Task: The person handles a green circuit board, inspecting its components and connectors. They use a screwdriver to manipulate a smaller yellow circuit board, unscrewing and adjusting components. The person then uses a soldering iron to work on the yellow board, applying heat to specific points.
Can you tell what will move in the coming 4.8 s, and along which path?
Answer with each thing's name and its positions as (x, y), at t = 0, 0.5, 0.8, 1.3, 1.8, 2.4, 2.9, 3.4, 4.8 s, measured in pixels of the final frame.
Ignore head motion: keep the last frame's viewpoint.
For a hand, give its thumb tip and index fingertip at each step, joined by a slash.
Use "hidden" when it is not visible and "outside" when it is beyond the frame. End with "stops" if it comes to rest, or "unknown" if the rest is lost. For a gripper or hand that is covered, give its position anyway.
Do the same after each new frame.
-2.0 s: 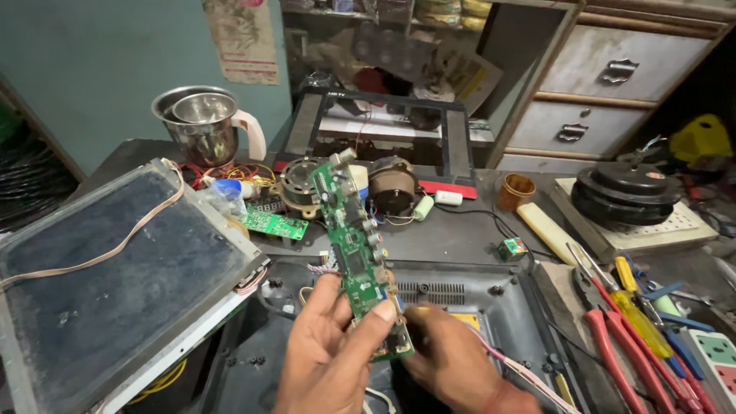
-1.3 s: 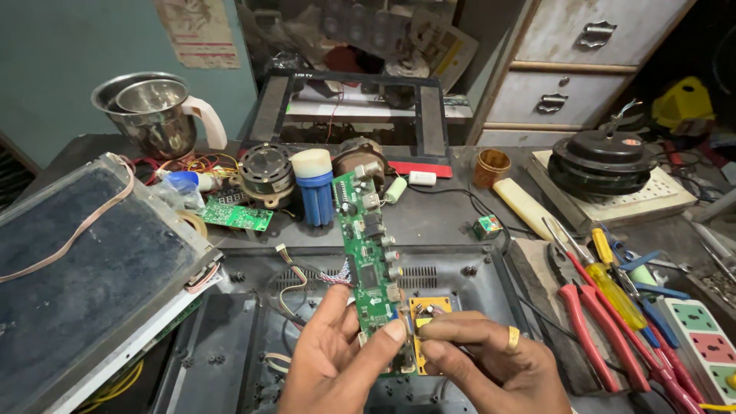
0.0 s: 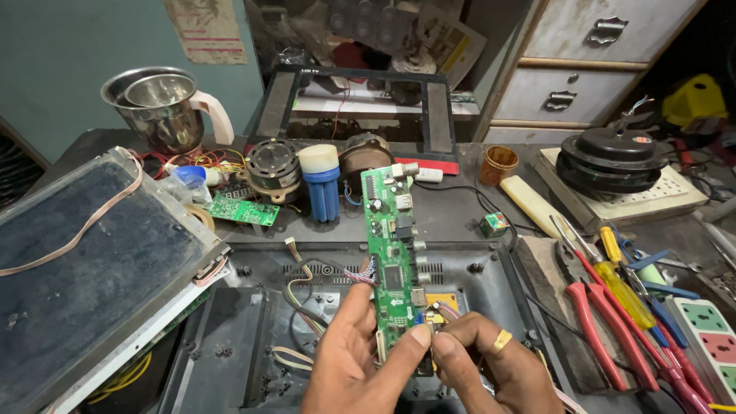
long green circuit board with attached cables: (396, 269) (405, 274) (419, 278) (422, 284) (427, 286) (411, 281) (397, 282) (401, 290) (401, 306)
left hand: (422, 331)/(408, 278) (427, 338)/(413, 283) (441, 347)/(426, 286) (440, 350)/(412, 281) (445, 356)/(410, 275) (435, 342)/(405, 272) (424, 333)/(407, 281) (423, 336)/(403, 289) (419, 330)/(404, 303)
right hand: (442, 346)/(439, 352) (455, 340)/(452, 353) (469, 329)/(460, 332) (461, 329)/(459, 338) (461, 328)/(461, 336) (469, 335)/(465, 338) (447, 344)/(448, 348) (451, 338)/(452, 349) (442, 341)/(448, 345)

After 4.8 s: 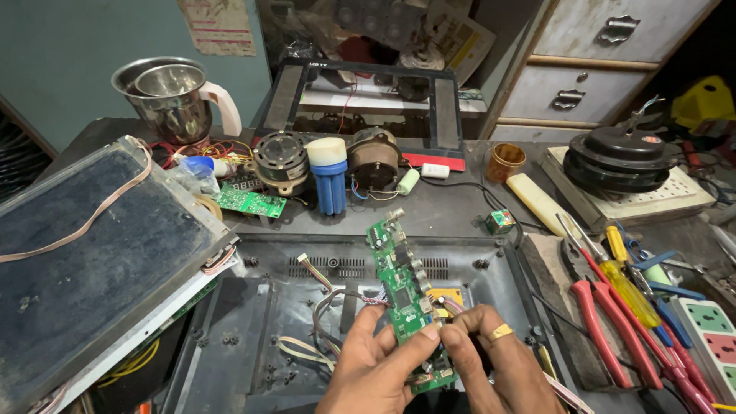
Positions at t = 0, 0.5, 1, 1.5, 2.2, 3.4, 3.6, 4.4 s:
long green circuit board with attached cables: (408, 299) (406, 296) (408, 283) (454, 265) (457, 260) (407, 284) (411, 283) (409, 290)
left hand: (426, 323)/(411, 297) (427, 332)/(406, 292) (382, 288)/(410, 276) (336, 269)/(361, 278) (390, 310)/(289, 268) (417, 317)/(406, 315) (419, 320)/(410, 319) (415, 315)/(415, 325)
right hand: (449, 335)/(454, 339) (448, 338)/(454, 344) (457, 324)/(454, 331) (489, 294)/(472, 299) (490, 295)/(476, 300) (459, 327)/(453, 337) (456, 323)/(455, 337) (460, 318)/(455, 331)

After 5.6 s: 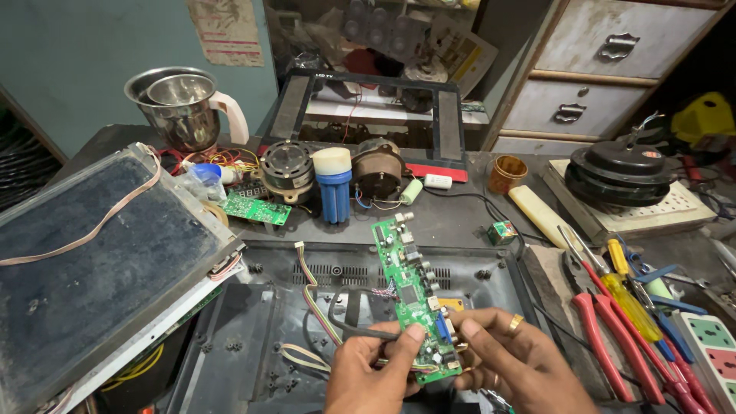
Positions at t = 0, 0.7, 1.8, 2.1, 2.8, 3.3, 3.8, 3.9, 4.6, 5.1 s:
long green circuit board with attached cables: (415, 298) (408, 288) (436, 293) (430, 292) (436, 294) (435, 296) (435, 295) (436, 295) (480, 312) (483, 314)
left hand: (418, 326)/(419, 333) (413, 329)/(414, 326) (428, 341)/(426, 334) (427, 337)/(422, 328) (431, 337)/(425, 331) (429, 336)/(422, 331) (429, 334)/(420, 329) (430, 334)/(421, 331) (460, 368)/(450, 346) (462, 370)/(452, 340)
right hand: (474, 328)/(457, 327) (463, 332)/(459, 343) (470, 323)/(463, 331) (470, 322)/(465, 328) (469, 320)/(461, 329) (467, 329)/(461, 336) (466, 325)/(458, 330) (472, 321)/(462, 327) (500, 314)/(502, 286) (501, 312)/(506, 290)

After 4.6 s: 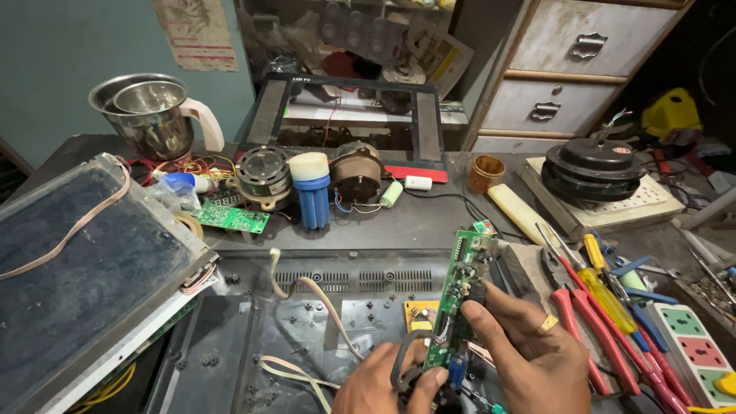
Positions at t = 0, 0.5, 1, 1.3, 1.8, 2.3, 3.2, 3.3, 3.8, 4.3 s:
long green circuit board with attached cables: (458, 316) (461, 318) (450, 315) (448, 316) (443, 317) (426, 322) (416, 328) (415, 326) (408, 328) (410, 333)
left hand: (439, 374)/(430, 352) (441, 376)/(431, 345) (426, 364)/(420, 359) (423, 365)/(408, 347) (411, 355)/(390, 336) (383, 343)/(366, 324) (369, 321)/(351, 310) (366, 318)/(348, 305) (401, 377)/(346, 280) (398, 373)/(355, 287)
right hand: (476, 318)/(479, 289) (477, 315)/(483, 293) (475, 313)/(475, 286) (474, 312)/(476, 289) (472, 319)/(472, 296) (493, 294)/(460, 299) (508, 313)/(460, 312) (512, 308)/(463, 309) (504, 301)/(464, 315) (506, 293)/(464, 310)

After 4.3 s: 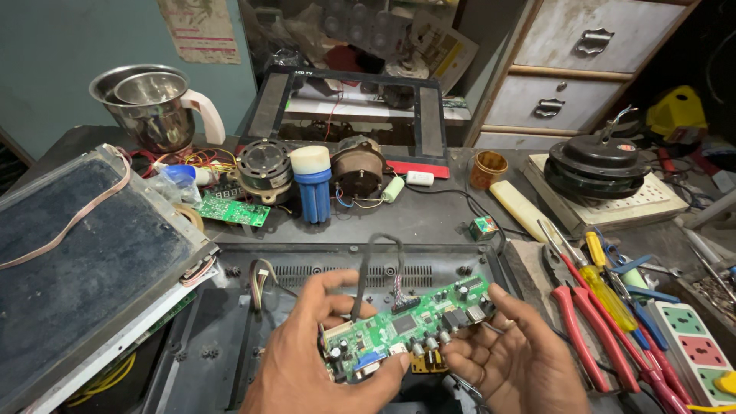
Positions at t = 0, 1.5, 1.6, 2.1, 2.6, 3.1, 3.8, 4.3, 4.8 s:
long green circuit board with attached cables: (407, 325) (405, 332) (406, 332) (414, 337) (416, 336) (411, 327) (416, 340) (414, 343) (414, 335)
left hand: (395, 364)/(353, 279) (388, 349)/(353, 296) (384, 351)/(352, 297) (388, 366)/(350, 290) (389, 373)/(349, 284) (378, 352)/(351, 298) (372, 333)/(370, 331) (373, 330)/(372, 330) (390, 358)/(366, 309)
right hand: (504, 287)/(462, 303) (513, 294)/(480, 290) (514, 299)/(475, 300) (528, 320)/(480, 293) (524, 339)/(484, 284) (483, 316)/(470, 281) (475, 310)/(477, 307) (472, 309)/(471, 306) (478, 317)/(464, 285)

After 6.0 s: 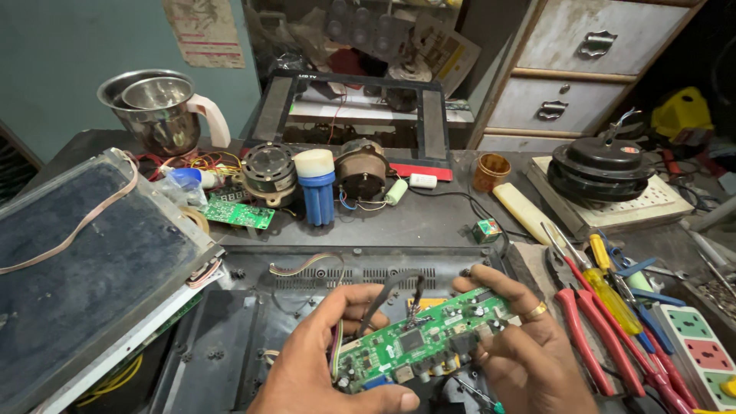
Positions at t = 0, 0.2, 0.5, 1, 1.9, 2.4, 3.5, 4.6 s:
long green circuit board with attached cables: (423, 342) (428, 339) (427, 338) (425, 344) (426, 342) (392, 334) (394, 346) (386, 346)
pink toothbrush: hidden hidden hidden hidden hidden (496, 363) (435, 348) (477, 342)
left hand: (406, 398)/(384, 294) (377, 340)/(361, 282) (328, 319)/(331, 263) (371, 307)/(333, 323) (437, 359)/(422, 334) (381, 308)/(382, 324) (374, 311)/(390, 338) (372, 317)/(388, 331)
right hand: (493, 336)/(477, 276) (497, 333)/(481, 271) (501, 329)/(483, 267) (496, 336)/(479, 279) (488, 319)/(467, 283) (530, 285)/(521, 280) (444, 359)/(437, 341) (443, 411)/(453, 406)

